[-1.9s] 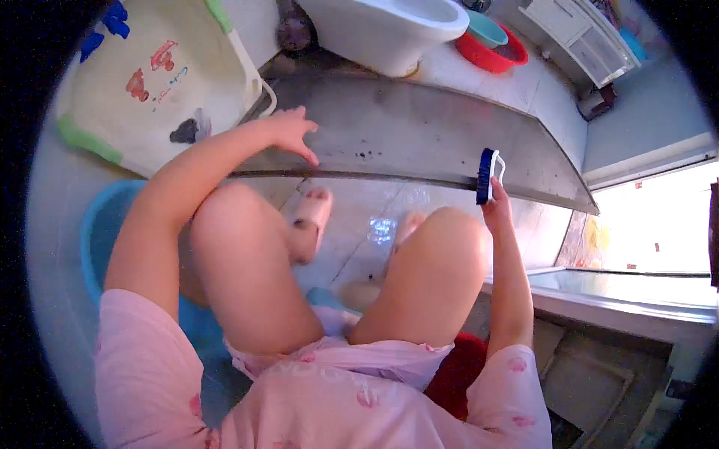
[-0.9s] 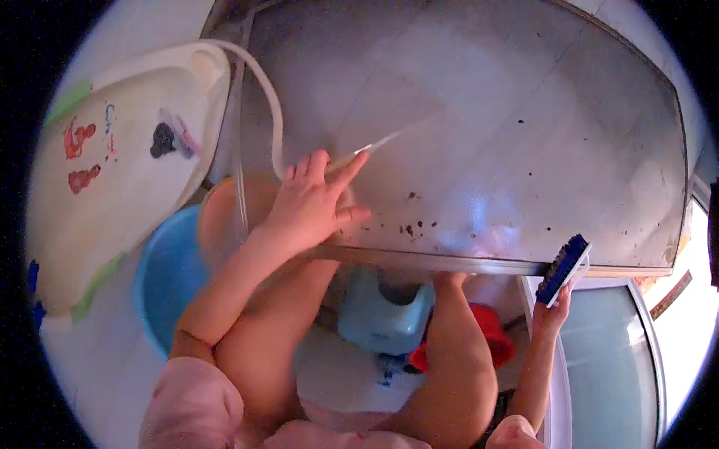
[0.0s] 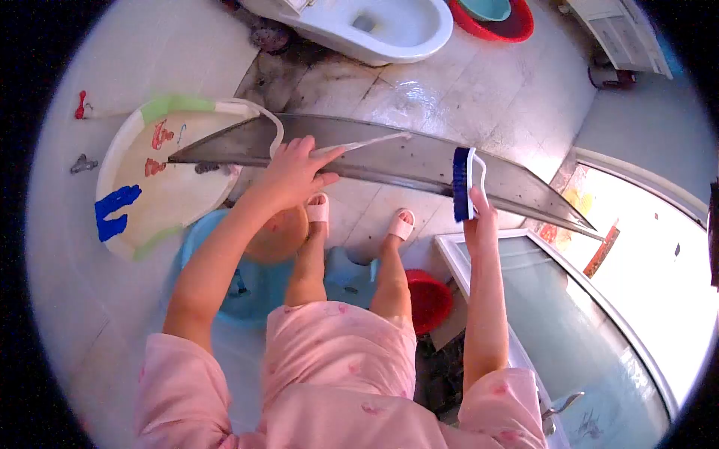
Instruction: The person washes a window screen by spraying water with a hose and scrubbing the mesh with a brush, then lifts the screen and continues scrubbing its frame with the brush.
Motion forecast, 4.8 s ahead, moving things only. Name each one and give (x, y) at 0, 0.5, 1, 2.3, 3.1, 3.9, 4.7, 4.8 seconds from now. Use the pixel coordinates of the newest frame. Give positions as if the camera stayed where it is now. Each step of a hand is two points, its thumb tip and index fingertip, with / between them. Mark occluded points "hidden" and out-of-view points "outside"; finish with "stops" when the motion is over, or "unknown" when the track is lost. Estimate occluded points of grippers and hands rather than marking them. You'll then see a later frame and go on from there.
metal-framed window screen: (388, 157) (405, 139) (462, 141) (520, 138) (554, 140) (562, 152) stops
white scrub brush with blue bristles: (467, 184) (466, 148) (496, 152) (559, 152) (603, 176) (609, 188) (605, 182) (614, 190)
beige water hose: (275, 123) (265, 103) (333, 95) (432, 85) (511, 85) (537, 101) (542, 105) (544, 104)
left hand: (331, 178)/(343, 147) (372, 146)/(382, 131) (435, 148)/(441, 134) (538, 159)/(536, 150) (565, 169)/(562, 157) stops
right hand: (475, 190)/(466, 185) (476, 146)/(467, 150) (505, 157)/(498, 157) (559, 156)/(565, 159) (610, 189)/(607, 169) (616, 200)/(611, 180) (612, 192)/(608, 172) (621, 201)/(617, 183)

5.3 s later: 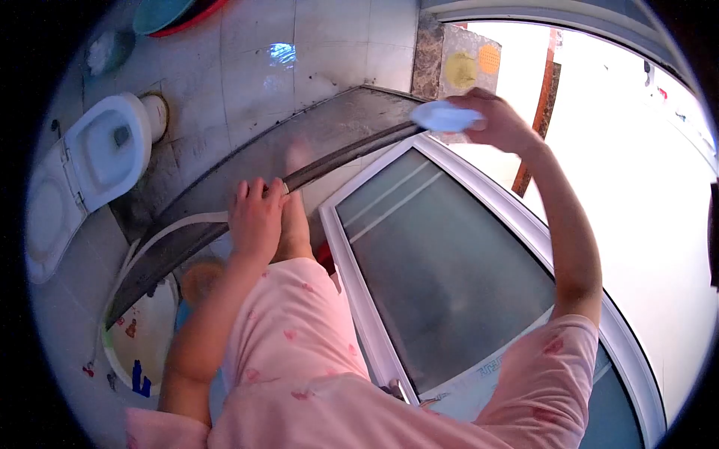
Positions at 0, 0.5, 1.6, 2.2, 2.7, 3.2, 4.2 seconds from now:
metal-framed window screen: (281, 163) (283, 158) (261, 171) (258, 176) (240, 179) (204, 200) (167, 238)
white scrub brush with blue bristles: (445, 117) (468, 110) (363, 158) (380, 152) (362, 161) (310, 174) (241, 219)
beige water hose: (166, 230) (165, 221) (158, 240) (161, 232) (153, 235) (123, 245) (107, 272)
left hand: (285, 200)/(276, 186) (284, 198)/(276, 183) (283, 204)/(276, 191) (285, 199)/(275, 190) (281, 199)/(271, 191) (209, 239)/(199, 231) (175, 272)/(166, 262)
right hand: (467, 132)/(450, 100) (484, 125)/(472, 93) (388, 166)/(364, 137) (412, 168)/(399, 131) (381, 178)/(375, 140) (328, 194)/(323, 154) (248, 247)/(254, 207)

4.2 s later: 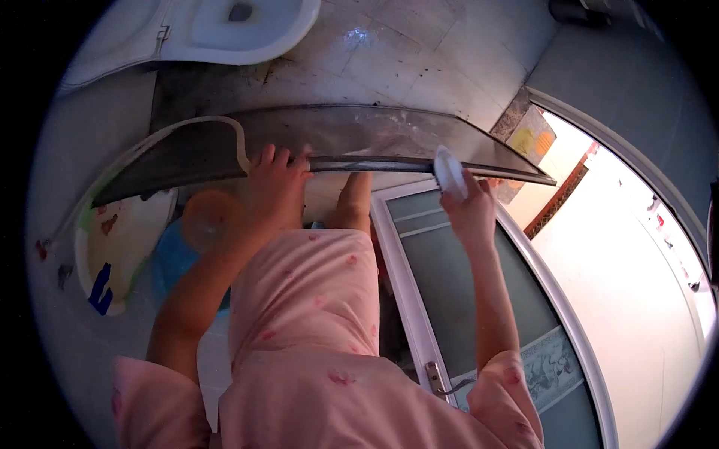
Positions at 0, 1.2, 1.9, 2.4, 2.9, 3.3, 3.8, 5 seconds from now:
metal-framed window screen: (326, 137) (276, 160) (206, 171) (181, 173) (202, 164) (201, 163) (215, 161) (254, 171)
white scrub brush with blue bristles: (449, 174) (286, 182) (146, 208) (138, 206) (145, 203) (191, 195) (255, 192) (165, 202)
beige water hose: (191, 120) (126, 188) (107, 177) (92, 179) (102, 169) (100, 169) (107, 167) (107, 163)
left hand: (307, 176)/(299, 160) (208, 191)/(199, 182) (139, 209)/(134, 200) (138, 209)/(132, 202) (139, 209)/(133, 198) (136, 209)/(132, 194) (142, 205)/(137, 196) (154, 213)/(150, 205)
right hand: (448, 198)/(465, 172) (289, 209)/(305, 180) (153, 229)/(158, 200) (148, 227)/(151, 200) (154, 223)/(159, 194) (192, 221)/(207, 194) (249, 203)/(266, 186) (169, 226)/(182, 193)

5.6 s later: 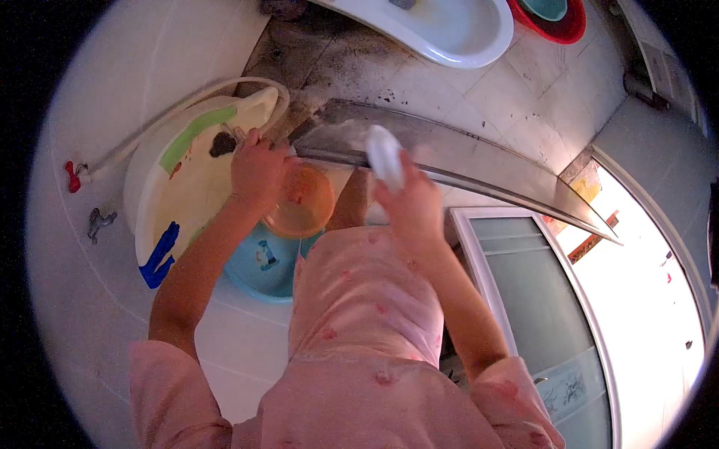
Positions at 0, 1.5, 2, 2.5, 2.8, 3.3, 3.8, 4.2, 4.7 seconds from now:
metal-framed window screen: (449, 157) (417, 142) (448, 140) (442, 135) (423, 122) (422, 122) (418, 116) (417, 119) (434, 131)
white scrub brush with blue bristles: (384, 157) (335, 123) (398, 109) (379, 107) (325, 114) (345, 139) (343, 126) (336, 116) (375, 131)
beige water hose: (242, 80) (269, 68) (268, 67) (276, 59) (277, 51) (296, 54) (310, 55) (308, 56) (323, 60)
left hand: (293, 161)/(283, 145) (297, 180)/(286, 157) (291, 147)/(282, 130) (288, 125)/(275, 127) (303, 128)/(298, 120) (319, 137)/(322, 128) (324, 135)/(329, 125) (319, 126)/(326, 115) (374, 139)/(380, 129)
right hand: (379, 183)/(403, 152) (338, 134)/(346, 125) (393, 108)/(402, 110) (380, 116)/(389, 102) (335, 122)/(335, 105) (355, 145)/(354, 128) (349, 136)/(356, 127) (343, 130)/(346, 116) (384, 138)/(384, 121)

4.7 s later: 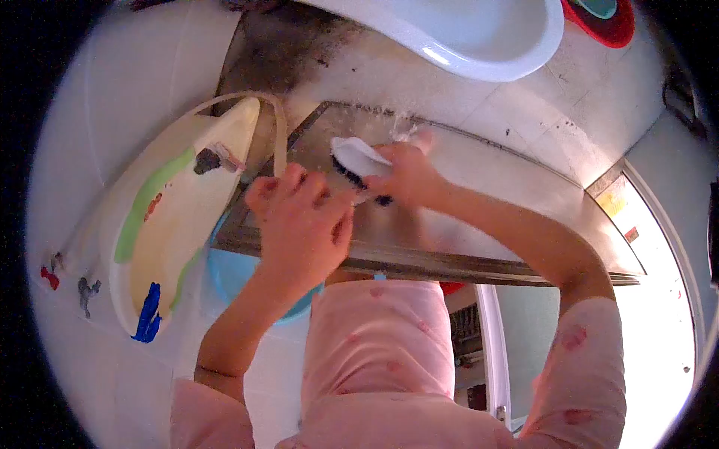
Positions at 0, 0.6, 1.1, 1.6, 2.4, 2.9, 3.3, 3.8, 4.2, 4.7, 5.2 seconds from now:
metal-framed window screen: (433, 196) (465, 196) (483, 209) (506, 219) (535, 228) (572, 232) (592, 231) (603, 237) (605, 238) (606, 242) (542, 215)
white scrub brush with blue bristles: (361, 165) (449, 158) (483, 188) (524, 197) (590, 231) (607, 236) (617, 239) (623, 254) (631, 248) stops
beige water hose: (253, 94) (339, 79) (376, 112) (408, 108) (448, 150) (509, 165) (567, 195) (593, 215) (603, 237) (605, 235) (541, 200)
left hand: (341, 210)/(348, 197) (432, 203)/(432, 194) (467, 220)/(471, 209) (478, 231)/(488, 221) (526, 246)/(528, 239) (550, 233)/(544, 228) (588, 248)/(584, 245) (602, 257)/(600, 250) (616, 263)/(614, 258) (610, 276)/(616, 256) (599, 264)/(600, 254)
right hand: (371, 176)/(374, 148) (453, 170)/(458, 153) (492, 202)/(490, 181) (521, 208)/(524, 181) (585, 244)/(602, 227) (601, 251)/(615, 236) (612, 251)/(623, 240) (618, 262)/(628, 258) (628, 257)/(633, 252) (635, 263)/(636, 263) (630, 262)/(626, 259)

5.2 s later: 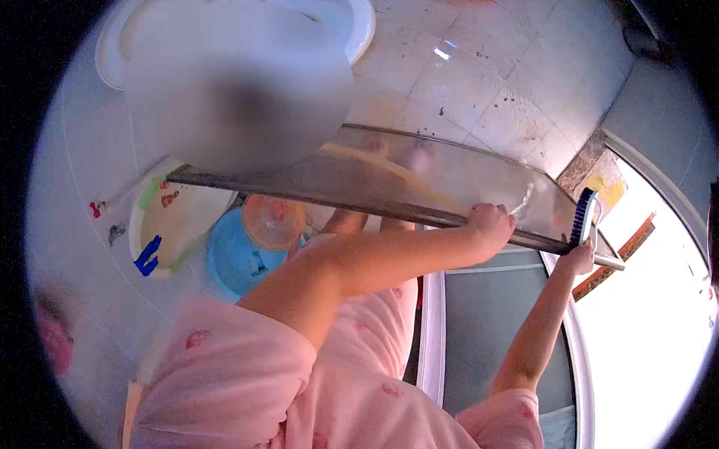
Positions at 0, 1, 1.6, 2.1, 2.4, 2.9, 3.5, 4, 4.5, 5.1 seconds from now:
metal-framed window screen: (410, 180) (399, 160) (505, 174) (489, 164) (486, 166) (512, 163) (525, 166) (513, 162) (511, 162) (520, 149)
white scrub brush with blue bristles: (585, 219) (554, 192) (599, 216) (595, 208) (596, 207) (604, 203) (597, 212) (566, 194) (554, 175) (538, 143)
beige water hose: (365, 157) (263, 126) (431, 163) (421, 140) (422, 141) (468, 150) (487, 157) (470, 154) (472, 141) (486, 122)
left hand: (498, 229)/(503, 217) (408, 205)/(422, 191) (548, 233)/(560, 213) (542, 199)/(545, 179) (551, 202)/(549, 202) (562, 208)/(562, 203) (566, 219)/(567, 197) (558, 219)/(557, 203) (551, 226)/(557, 190) (556, 218)/(555, 171)
right hand: (589, 237)/(585, 234) (565, 212)/(562, 206) (606, 232)/(603, 224) (605, 211)/(597, 209) (609, 211)/(600, 208) (607, 207)/(606, 205) (605, 209)/(600, 213) (563, 196)/(564, 192) (554, 181)/(556, 178) (535, 150)/(539, 148)

